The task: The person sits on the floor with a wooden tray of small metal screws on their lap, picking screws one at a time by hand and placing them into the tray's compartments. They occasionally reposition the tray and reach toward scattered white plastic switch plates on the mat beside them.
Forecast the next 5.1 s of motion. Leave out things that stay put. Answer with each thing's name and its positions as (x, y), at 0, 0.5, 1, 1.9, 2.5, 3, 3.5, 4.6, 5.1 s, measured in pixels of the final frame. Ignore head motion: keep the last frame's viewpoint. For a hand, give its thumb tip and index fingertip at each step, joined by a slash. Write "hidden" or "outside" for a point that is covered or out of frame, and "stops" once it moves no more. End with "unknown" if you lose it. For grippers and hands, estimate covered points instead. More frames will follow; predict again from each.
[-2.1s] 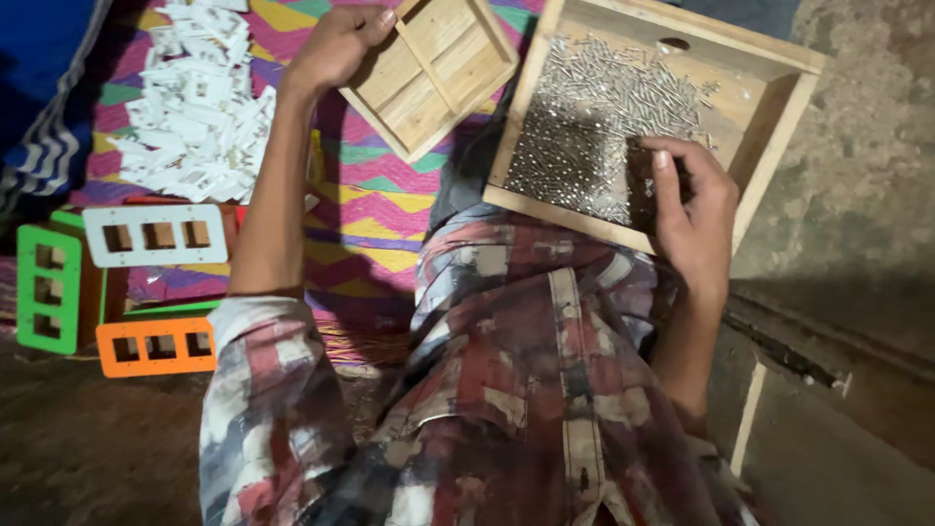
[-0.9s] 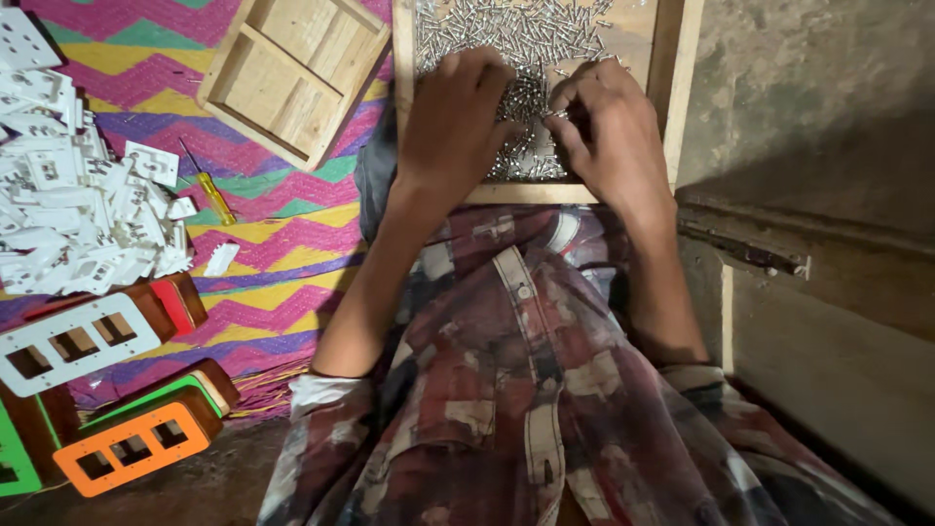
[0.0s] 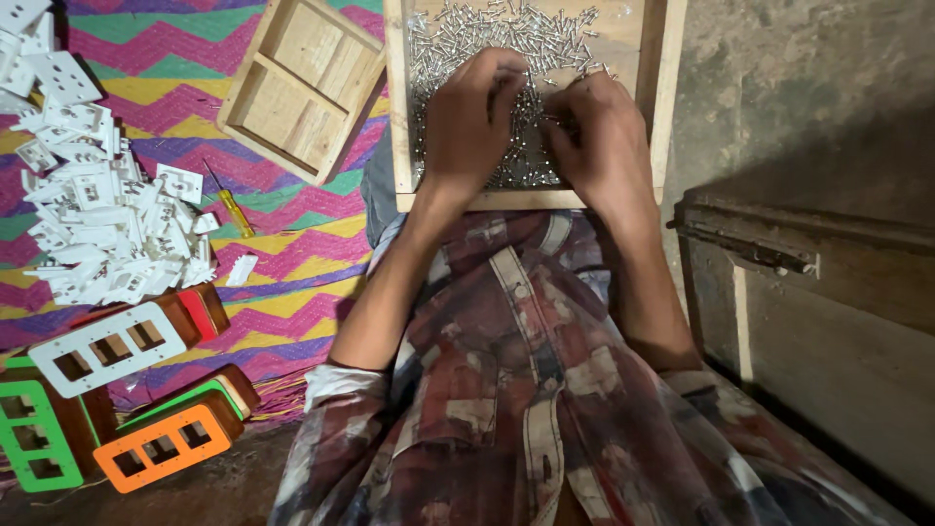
small metal screw: (535, 91) (547, 83) (554, 85) (544, 70) (545, 67) (550, 75) (551, 72) (630, 61) (676, 60)
left hand: (516, 77)/(518, 64) (536, 87)/(542, 71) (544, 98)/(547, 82) (529, 87)/(532, 74) (535, 82)/(537, 75) (531, 86)/(536, 74) (544, 88)/(543, 78) (364, 121)/(353, 112) (443, 35)/(421, 5)
right hand: (547, 126)/(553, 104) (564, 100)/(556, 81) (565, 91)/(563, 91) (553, 88)/(555, 68) (558, 82)/(555, 64) (563, 78)/(573, 51) (558, 83)/(568, 60) (656, 72)/(656, 61) (685, 61)/(701, 51)

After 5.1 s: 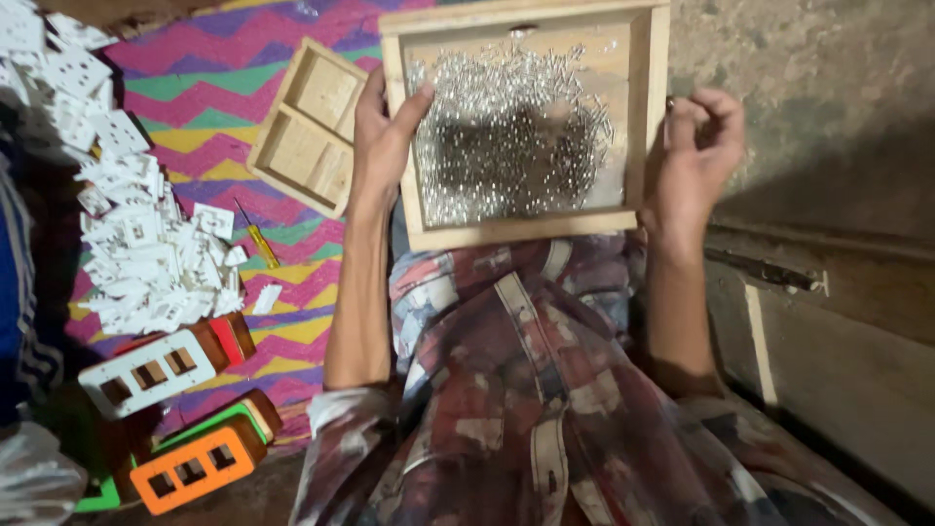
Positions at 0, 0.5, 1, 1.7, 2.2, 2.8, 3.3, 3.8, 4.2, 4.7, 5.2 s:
large wooden tray of screws: (526, 124) (556, 175) (557, 180) (526, 141) (528, 143) (540, 142) (521, 138) (521, 141) (532, 157) (553, 150) (545, 120)
small two-compartment wooden tray: (316, 127) (316, 127) (316, 127) (314, 133) (304, 140) (369, 122) (517, 119) (523, 126) (546, 179) (554, 152) (534, 109)
left hand: (431, 89)/(411, 60) (435, 197)/(377, 113) (437, 206)/(376, 130) (380, 175)/(354, 143) (339, 193)/(323, 186) (359, 232)/(350, 214) (506, 201)/(503, 187) (482, 211)/(499, 197) (502, 268)/(512, 248) (525, 259)/(525, 248) (514, 195)/(516, 176)
right hand: (681, 102)/(697, 91) (751, 101)/(756, 95) (758, 109)/(774, 110) (699, 44)/(718, 40) (692, 52)/(715, 46) (685, 50)/(704, 46) (679, 46)/(699, 41) (688, 48)/(702, 49) (719, 81)/(747, 79) (719, 85)/(737, 79) (701, 47)/(722, 33)

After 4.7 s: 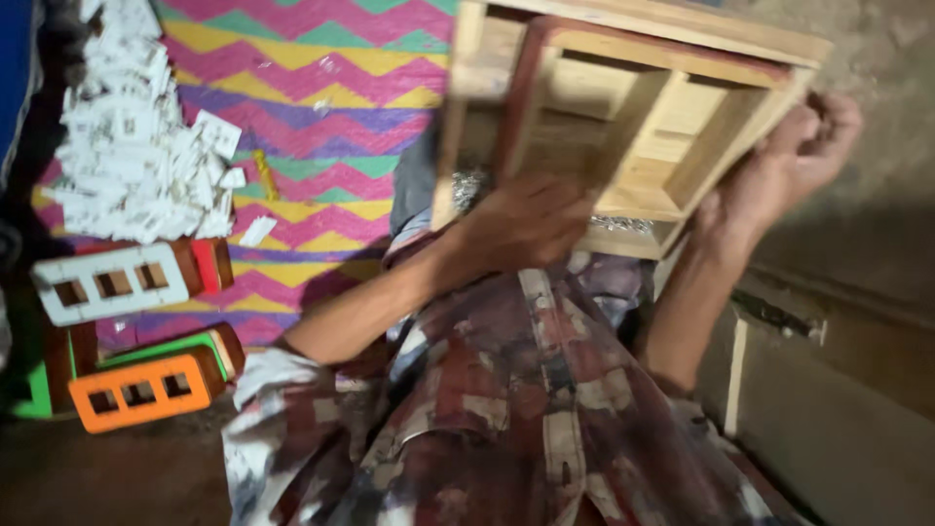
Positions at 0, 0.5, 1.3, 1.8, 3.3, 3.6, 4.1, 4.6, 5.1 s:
large wooden tray of screws: (606, 134) (599, 107) (576, 110) stops
small two-compartment wooden tray: (631, 129) (620, 83) (612, 86) stops
small metal screw: hidden hidden (724, 81) (683, 89) (620, 96) stops
left hand: (568, 231)/(572, 220) (568, 167)/(578, 147) (503, 55)/(474, 7) (494, 71)/(450, 20) (589, 89)/(611, 79) (576, 94)/(609, 84) (574, 91)/(609, 79) (585, 92)/(610, 83) (585, 88)/(609, 80)
right hand: (789, 105)/(807, 104) (769, 68)/(792, 59) (741, 87)/(756, 86) (692, 92)/(700, 88) (633, 96)/(634, 83) (636, 104)/(647, 88) (634, 96)/(637, 77) (626, 96)/(623, 81) (622, 98)/(620, 89)

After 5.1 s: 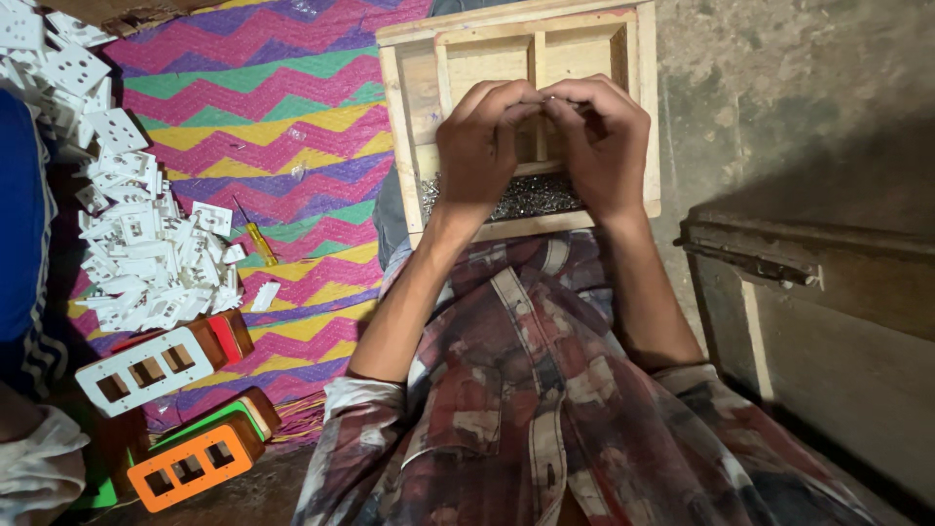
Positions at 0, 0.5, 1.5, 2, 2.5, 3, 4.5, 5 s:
small metal screw: (546, 99) (544, 100) (487, 104) (481, 77) stops
small metal screw: hidden hidden hidden hidden hidden (543, 174) (541, 93) (537, 94)
left hand: (514, 101)/(532, 89) (517, 104)/(530, 88) (504, 82)/(492, 114) (426, 134)/(423, 166) (407, 127)/(418, 160) (459, 133)/(450, 144) (531, 115)/(524, 96) (534, 112)/(524, 96)
right hand: (551, 101)/(547, 93) (554, 106)/(549, 95) (610, 88)/(617, 68) (560, 203)/(531, 189) (554, 200)/(536, 192) (581, 153)/(551, 165) (551, 106)/(554, 85) (549, 100)/(549, 79)

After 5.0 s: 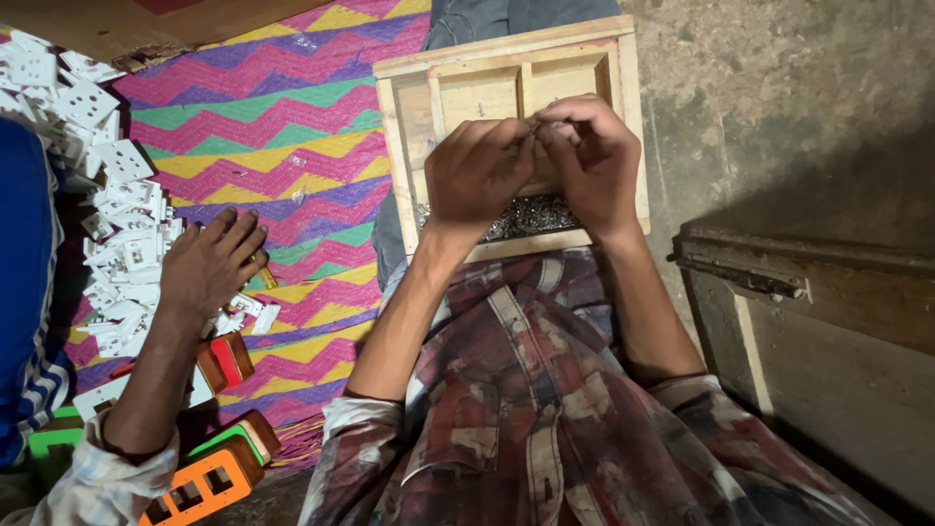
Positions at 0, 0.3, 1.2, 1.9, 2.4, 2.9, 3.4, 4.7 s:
small metal screw: (533, 124) (533, 129) (533, 143) (516, 163) stops
left hand: (531, 140)/(521, 126) (540, 161)/(521, 125) (527, 161)/(524, 152) (507, 172)/(509, 181) (507, 167)/(512, 189) (514, 164)/(512, 192) (514, 166)/(512, 186) (517, 168)/(520, 183)
right hand: (545, 129)/(544, 111) (544, 128)/(542, 119) (542, 142)/(545, 137) (525, 163)/(530, 155) (527, 172)/(529, 162) stops

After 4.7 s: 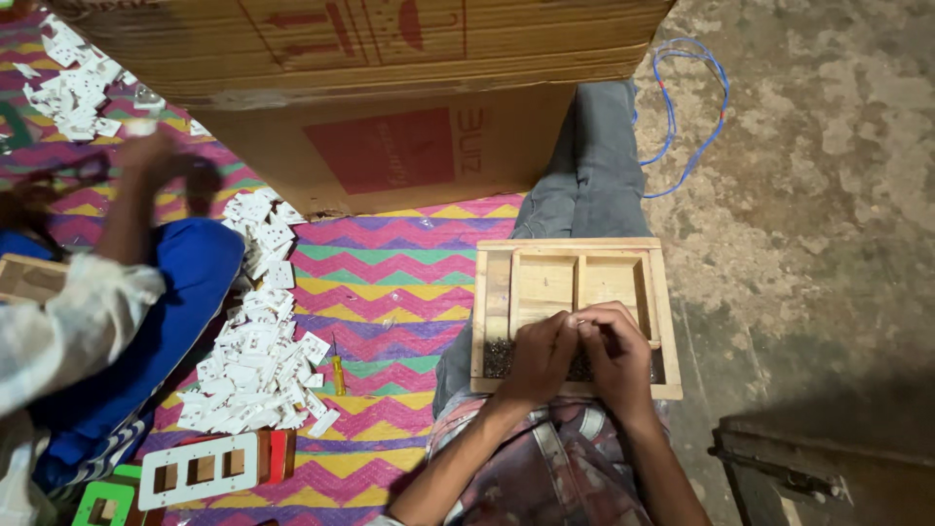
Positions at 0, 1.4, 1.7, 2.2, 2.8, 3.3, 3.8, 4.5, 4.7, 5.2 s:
left hand: (572, 319)/(573, 333) (569, 314)/(568, 336) (576, 310)/(576, 327) (579, 309)/(581, 322) (578, 312)/(577, 313) (579, 318)/(579, 320) (579, 315)/(582, 320) (577, 312)/(575, 349) (579, 312)/(577, 352) (587, 317)/(582, 324)
right hand: (583, 324)/(580, 319) (587, 326)/(589, 321) (596, 324)/(594, 317) (598, 320)/(599, 311) (601, 324)/(601, 314) (599, 328)/(598, 320) (593, 330)/(595, 319) (599, 330)/(599, 321) (594, 331)/(598, 322) (596, 336)/(607, 325)

